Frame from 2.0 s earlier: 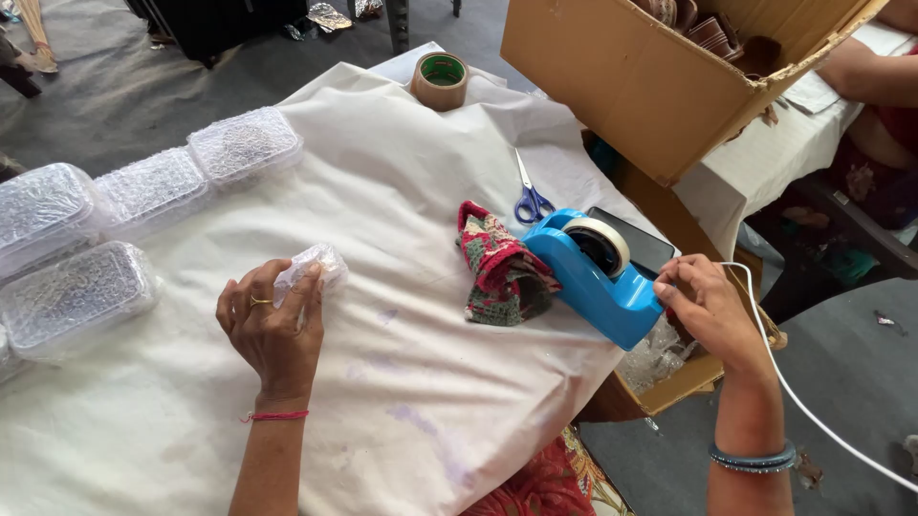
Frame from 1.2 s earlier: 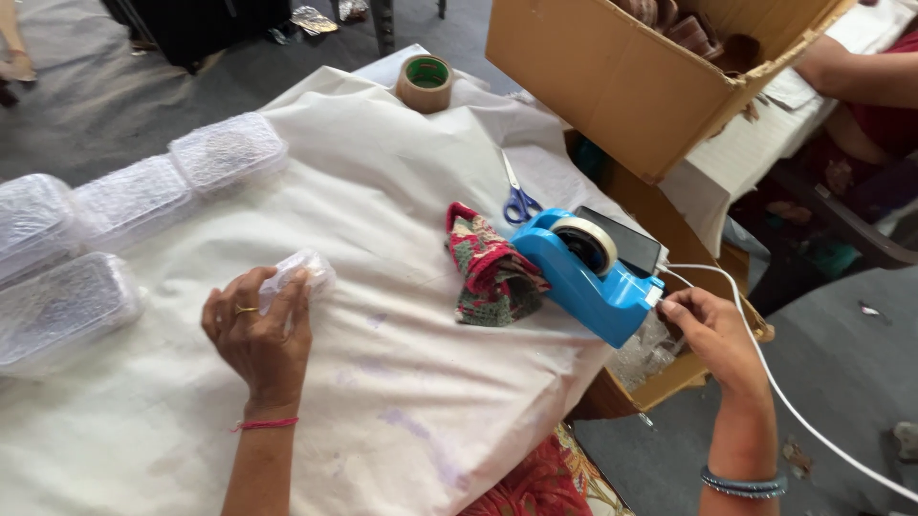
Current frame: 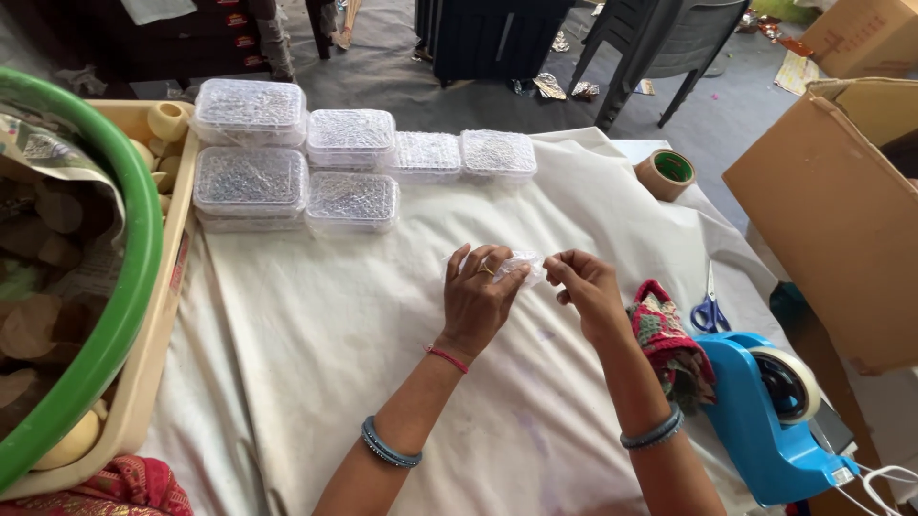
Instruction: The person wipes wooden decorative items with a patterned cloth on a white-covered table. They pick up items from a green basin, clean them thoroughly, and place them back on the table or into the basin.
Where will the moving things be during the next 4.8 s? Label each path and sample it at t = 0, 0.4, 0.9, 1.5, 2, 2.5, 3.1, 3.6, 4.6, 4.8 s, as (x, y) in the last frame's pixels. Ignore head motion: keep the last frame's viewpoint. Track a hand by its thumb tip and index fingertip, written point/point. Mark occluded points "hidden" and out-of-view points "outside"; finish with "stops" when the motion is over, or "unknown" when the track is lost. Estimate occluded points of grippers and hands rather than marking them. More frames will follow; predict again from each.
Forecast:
bubble-wrapped clear plastic box: (512, 269) (507, 270) (509, 265) (512, 266) (514, 266) (514, 266) (494, 277) (484, 263) (495, 264) (493, 264)
left hand: (520, 279)/(527, 267) (520, 275)/(526, 265) (518, 273)/(525, 263) (518, 275)/(525, 263) (517, 275)/(524, 263) (519, 275)/(524, 261) (435, 237)/(437, 253) (440, 255)/(432, 237) (448, 254)/(434, 249) (461, 263)/(445, 259)
right hand: (551, 261)/(548, 269) (538, 258)/(539, 263) (537, 260)/(543, 266) (568, 259)/(563, 265) (544, 275)/(541, 275) (554, 274)/(555, 267) (525, 291)/(534, 257) (547, 292)/(544, 249) (548, 274)/(549, 261) (536, 282)/(537, 273)

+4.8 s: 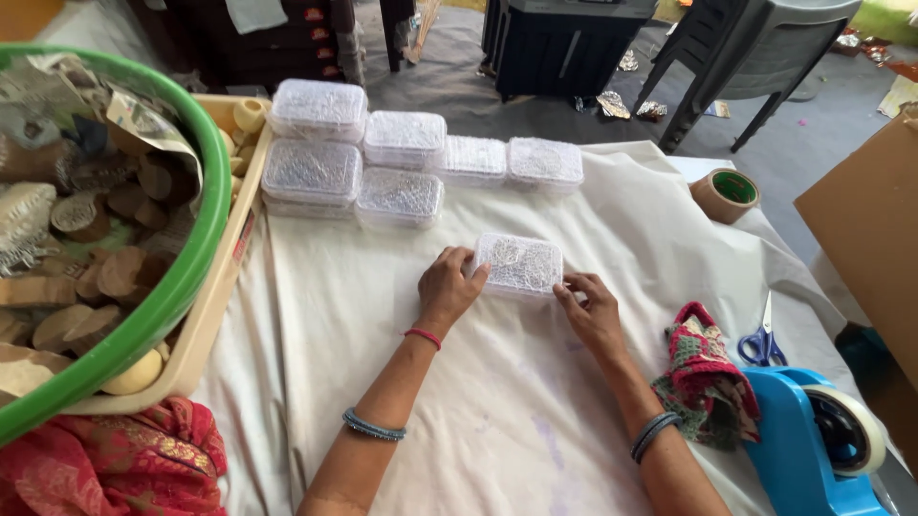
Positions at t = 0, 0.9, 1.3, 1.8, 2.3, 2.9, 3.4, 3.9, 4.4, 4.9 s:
bubble-wrapped clear plastic box: (518, 267) (521, 262) (528, 262) (530, 263) (528, 268) (444, 184) (396, 166) (383, 164) stops
left hand: (487, 262)/(472, 258) (482, 260)/(479, 249) (486, 261)/(482, 251) (488, 255)/(485, 247) (487, 255)/(485, 248) (374, 214)/(390, 208) (383, 211)/(397, 202) (385, 211)/(395, 202) (391, 212)/(400, 205) (395, 210)/(405, 203)
right hand: (560, 287)/(562, 279) (569, 280)/(573, 258) (574, 284)/(576, 273) (576, 288)/(577, 278) (573, 292)/(573, 285) (492, 202)/(497, 196) (437, 171)/(441, 173) (422, 169)/(431, 174) (402, 192)/(419, 133) (407, 178)/(426, 137)

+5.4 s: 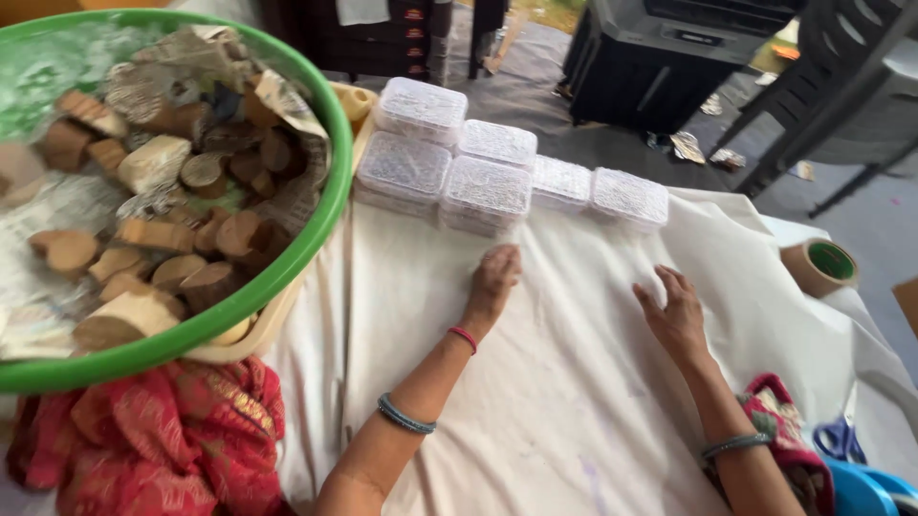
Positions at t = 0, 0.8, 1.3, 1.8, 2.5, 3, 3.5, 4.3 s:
carved wooden stamp with LOVE lettering: (90, 112) (90, 112) hidden hidden hidden (46, 31) (504, 135) (570, 315)
left hand: (513, 254)/(515, 248) (461, 310)/(468, 259) (154, 114)/(138, 91) (153, 133)/(95, 103) (105, 124)/(101, 117) (106, 83)/(96, 74) (533, 129)/(509, 127) (577, 335)/(568, 288)
right hand: (636, 288)/(658, 267) (634, 308)/(643, 293) (637, 312)/(647, 295) (636, 313)/(644, 296) (638, 317)/(645, 301) (631, 309)/(638, 293) (633, 300)/(639, 285) (652, 358)/(648, 320)

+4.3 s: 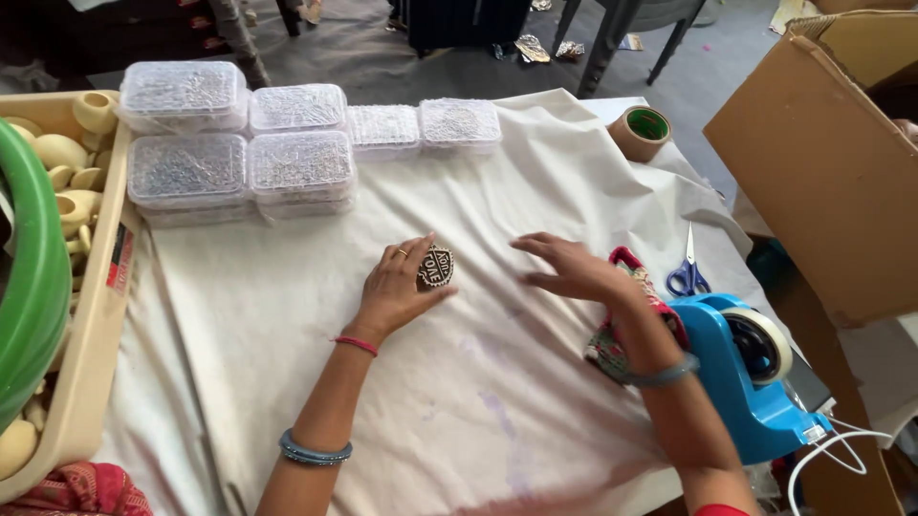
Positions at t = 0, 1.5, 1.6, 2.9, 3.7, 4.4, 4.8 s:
carved wooden stamp with LOVE lettering: (435, 267) (433, 273) (434, 273) (421, 280) (432, 272) stops
red and green patterned cloth: (631, 318) (465, 254) (457, 255) (413, 279) (434, 267) (424, 265) (440, 263)
left hand: (448, 283)/(426, 238) (451, 302)/(432, 231) (451, 303)/(432, 231) (457, 298)/(414, 216) (444, 294)/(419, 217) stops
right hand: (521, 280)/(512, 243) (506, 262)/(490, 242) (487, 288)/(481, 249) (459, 297)/(431, 273) (484, 277)/(459, 255) (474, 273)/(451, 255) (485, 275)/(464, 249)

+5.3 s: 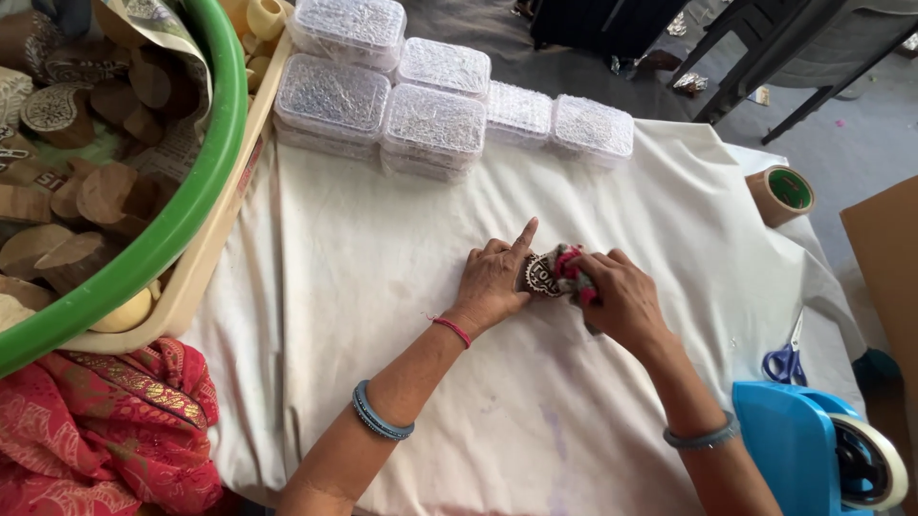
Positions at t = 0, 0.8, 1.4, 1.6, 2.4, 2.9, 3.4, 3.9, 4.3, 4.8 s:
carved wooden stamp with LOVE lettering: (541, 274) (526, 280) (527, 275) (539, 274) (552, 269) (533, 239) (547, 253) (550, 245) (567, 258) (525, 256)
red and green patterned cloth: (574, 274) (542, 281) (549, 285) (573, 276) (593, 276) (589, 283) (582, 274) (606, 270) (587, 280) (588, 285)
left hand: (528, 299)/(532, 219) (530, 302)/(534, 222) (521, 295)/(533, 222) (531, 300)/(534, 221) (551, 291)/(557, 241) (545, 261)/(523, 221) (551, 277)/(552, 232) (551, 264)/(546, 238) (555, 262)/(557, 234) (501, 226)/(537, 227)
right hand: (587, 297)/(574, 267) (557, 303)/(537, 279) (564, 312)/(543, 287) (576, 297)/(568, 267) (587, 270)/(581, 244) (580, 272)/(586, 254) (568, 281)/(581, 249) (605, 270)/(614, 251) (571, 278)/(588, 246) (584, 296)/(596, 264)

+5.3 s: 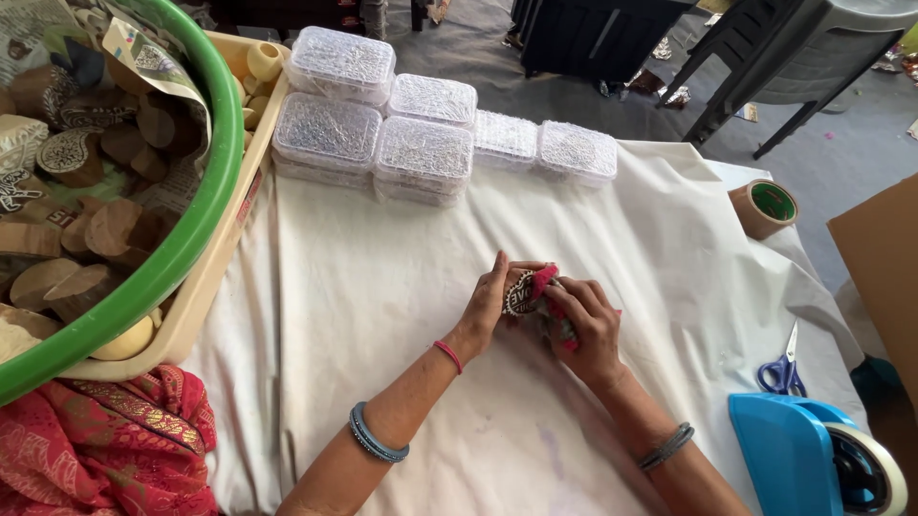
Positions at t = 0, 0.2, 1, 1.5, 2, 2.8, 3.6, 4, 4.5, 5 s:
red and green patterned cloth: (552, 305) (532, 322) (543, 321) (555, 313) (584, 301) (543, 312) (555, 304) (562, 299) (566, 300) (577, 296)
left hand: (502, 249)/(547, 268) (496, 250)/(539, 261) (523, 270)/(526, 302) (519, 262)/(539, 267) (517, 261)/(542, 266) (507, 256)/(535, 263) (531, 306)/(524, 228) (516, 277)/(527, 264) (532, 283)/(540, 264) (517, 267)/(526, 257)
right hand: (553, 315)/(548, 284) (522, 346)/(511, 319) (531, 333)/(531, 308) (531, 319)/(536, 281) (579, 287)/(589, 280) (521, 332)/(530, 299) (544, 315)/(547, 287) (544, 306)/(551, 269) (541, 308)/(552, 274) (564, 290)/(576, 265)

